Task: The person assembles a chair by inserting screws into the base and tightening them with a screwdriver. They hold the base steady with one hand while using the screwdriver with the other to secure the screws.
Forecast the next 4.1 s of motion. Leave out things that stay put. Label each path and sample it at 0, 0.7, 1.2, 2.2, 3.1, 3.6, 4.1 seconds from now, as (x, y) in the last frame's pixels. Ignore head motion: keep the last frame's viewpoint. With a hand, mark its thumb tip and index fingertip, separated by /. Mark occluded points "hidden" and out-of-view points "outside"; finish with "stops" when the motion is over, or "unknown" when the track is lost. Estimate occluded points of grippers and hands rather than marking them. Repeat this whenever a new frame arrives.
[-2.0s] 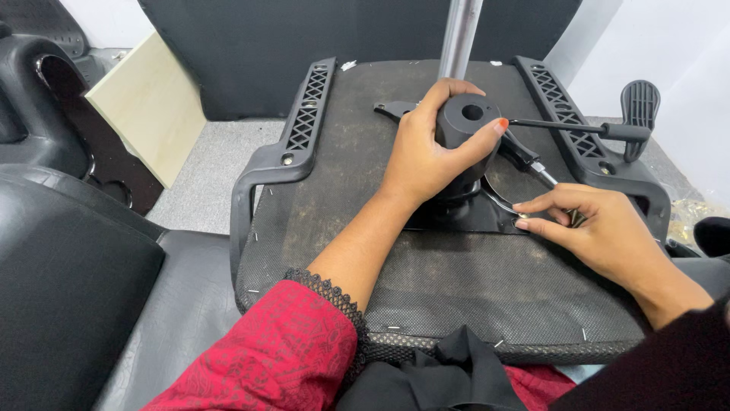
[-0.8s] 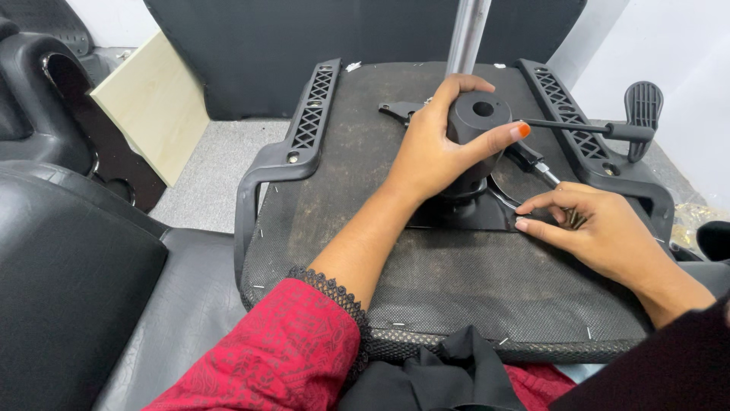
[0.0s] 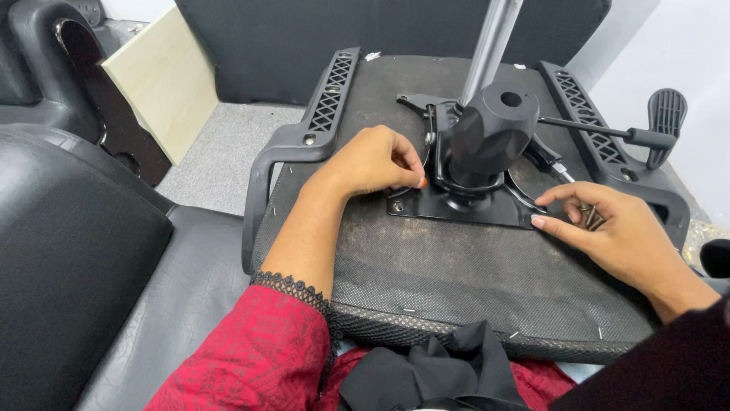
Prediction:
handful of metal screws: (591, 216) (588, 223) (576, 216) hidden hidden hidden hidden
metal screw: hidden hidden hidden (388, 237) (405, 200) (411, 193) (409, 205)
left hand: (415, 182)/(414, 177) (420, 185)/(421, 174) (418, 182)/(421, 174) (417, 156)/(416, 159) (395, 154)/(399, 162) stops
right hand: (537, 226)/(542, 209) (537, 230)/(536, 213) (567, 226)/(556, 201) (388, 256)/(386, 232) (414, 208)/(405, 196) (419, 197)/(419, 181) (412, 204)/(419, 196)

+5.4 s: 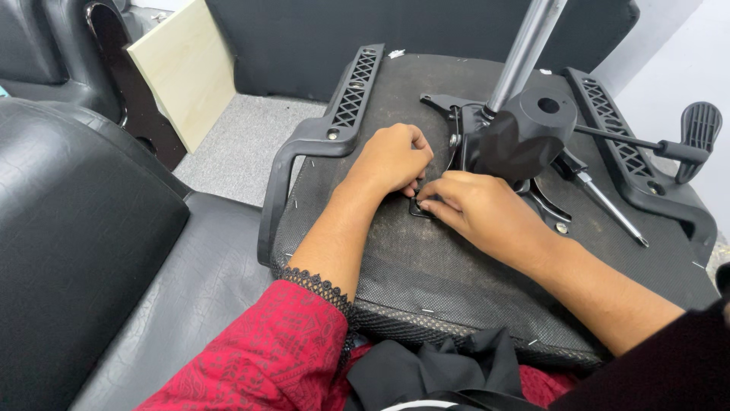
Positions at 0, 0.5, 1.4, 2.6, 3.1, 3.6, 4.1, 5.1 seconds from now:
left hand: (425, 150)/(425, 159) (426, 151)/(424, 159) (423, 153)/(425, 161) (423, 155)/(424, 163) (413, 170)/(412, 175) (429, 215)/(417, 202) (425, 207)/(415, 204) (412, 222)/(417, 210)
right hand: (425, 209)/(421, 196) (423, 211)/(422, 197) (425, 214)/(431, 200) (423, 210)/(431, 198) (444, 191)/(434, 178) (443, 191)/(432, 187) (438, 208)/(430, 188) (454, 194)/(454, 189)

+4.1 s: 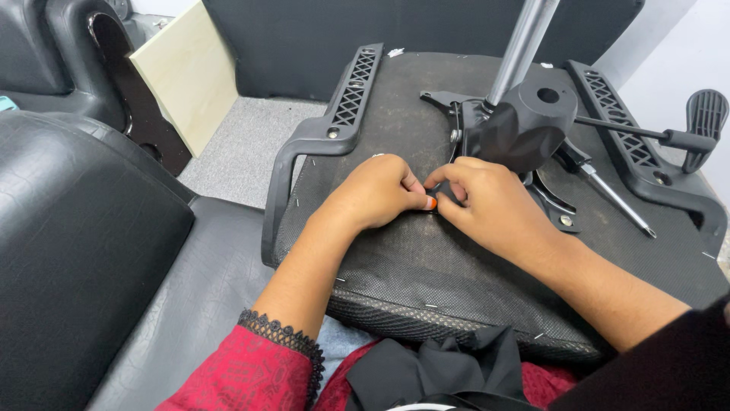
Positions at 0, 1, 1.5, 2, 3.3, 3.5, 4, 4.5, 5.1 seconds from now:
handful of metal screws: hidden (463, 184) (462, 179) (457, 182) (434, 203) (440, 192) (428, 193) (428, 175) (428, 155)
left hand: (425, 205)/(416, 202) (412, 220)/(417, 207) (415, 219)/(420, 207) (410, 223)/(413, 230) (413, 168)/(443, 169) (413, 175)/(435, 169) (414, 168)/(438, 158) (416, 147)/(426, 147) (434, 161)/(437, 153)
right hand: (438, 205)/(430, 185) (454, 191)/(454, 185) (452, 185)/(457, 176) (451, 187)/(463, 183) (449, 204)/(431, 187) (455, 195)/(431, 175) (453, 182)/(439, 149) (476, 152)/(473, 135) (616, 101)/(625, 85)

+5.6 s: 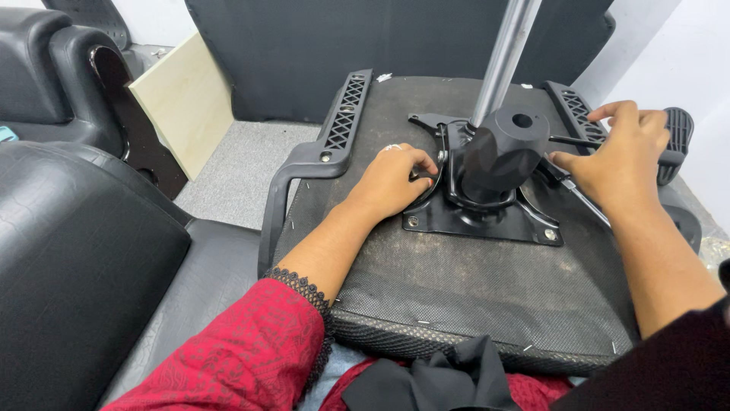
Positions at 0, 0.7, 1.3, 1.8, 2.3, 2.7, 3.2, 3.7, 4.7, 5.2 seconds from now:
black-handled screwdriver: (568, 184) (578, 191) (655, 114) hidden (436, 133) (417, 141) (389, 157) (378, 146) (389, 123) (389, 121)
left hand: (428, 183)/(430, 174) (428, 182)/(429, 174) (422, 175)/(428, 169) (420, 177)/(427, 169) (420, 179)/(426, 171) (421, 178)/(422, 168) (418, 181)/(417, 168) (417, 180)/(424, 166) (423, 181)/(426, 175) (411, 179)/(426, 174)
right hand: (557, 158)/(597, 124) (556, 185)/(560, 164) (664, 87)/(637, 81) (475, 118)/(521, 72) (452, 128)/(503, 48) (428, 152)/(484, 22) (413, 161)/(448, 44) (413, 149)/(447, 27) (408, 112)/outside (410, 116)/outside

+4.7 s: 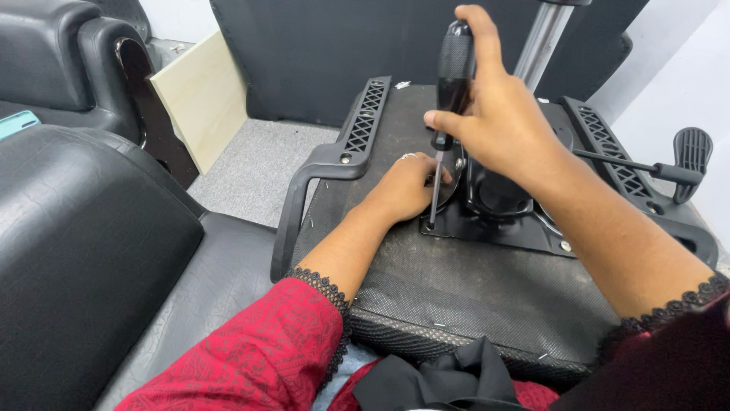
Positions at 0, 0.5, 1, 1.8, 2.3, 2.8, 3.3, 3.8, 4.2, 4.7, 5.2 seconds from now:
black-handled screwdriver: (446, 123) (457, 122) (437, 148) (470, 175) (431, 171) (430, 148) (467, 114) (469, 118) (472, 119) (454, 145) (445, 150)
left hand: (441, 186)/(444, 180) (429, 184)/(445, 179) (424, 184)/(435, 173) (431, 183)/(445, 177) (453, 183)/(465, 163) (433, 186)/(448, 162) (425, 185)/(444, 183) (432, 180)/(444, 179) (432, 180)/(444, 178) (425, 181)/(436, 175) (425, 182)/(441, 177)
right hand: (436, 118)/(467, 11) (440, 121)/(487, 5) (420, 163)/(449, 59) (443, 202)/(491, 118) (418, 195)/(425, 107) (413, 162)/(428, 47) (450, 99)/outside (453, 119)/(518, 8) (446, 116)/(517, 9) (435, 152)/(481, 53) (426, 163)/(460, 63)

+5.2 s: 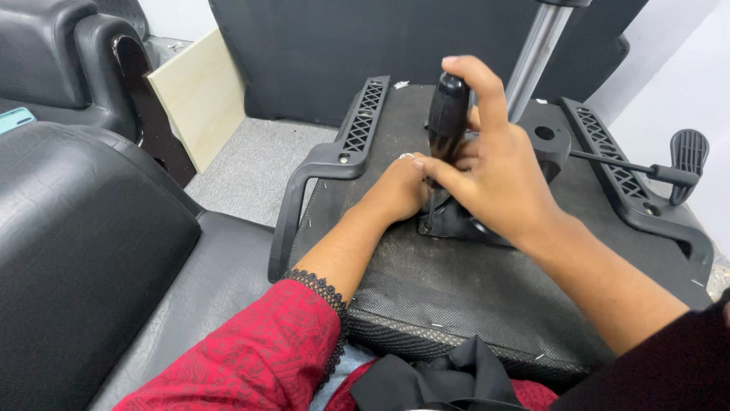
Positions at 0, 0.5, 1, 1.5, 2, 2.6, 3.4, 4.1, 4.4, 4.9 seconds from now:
black-handled screwdriver: (441, 151) (449, 142) (449, 140) (452, 167) (438, 135) (441, 145) (482, 121) (685, 83) (655, 124) (580, 150)
right hand: (423, 163)/(456, 63) (429, 153)/(468, 47) (431, 145)/(472, 45) (430, 181)/(475, 99) (424, 131)/(449, 33) (423, 149)/(456, 50) (467, 123)/(527, 28) (695, 73)/(705, 72) (696, 101)/(693, 107) (597, 143)/(661, 130)

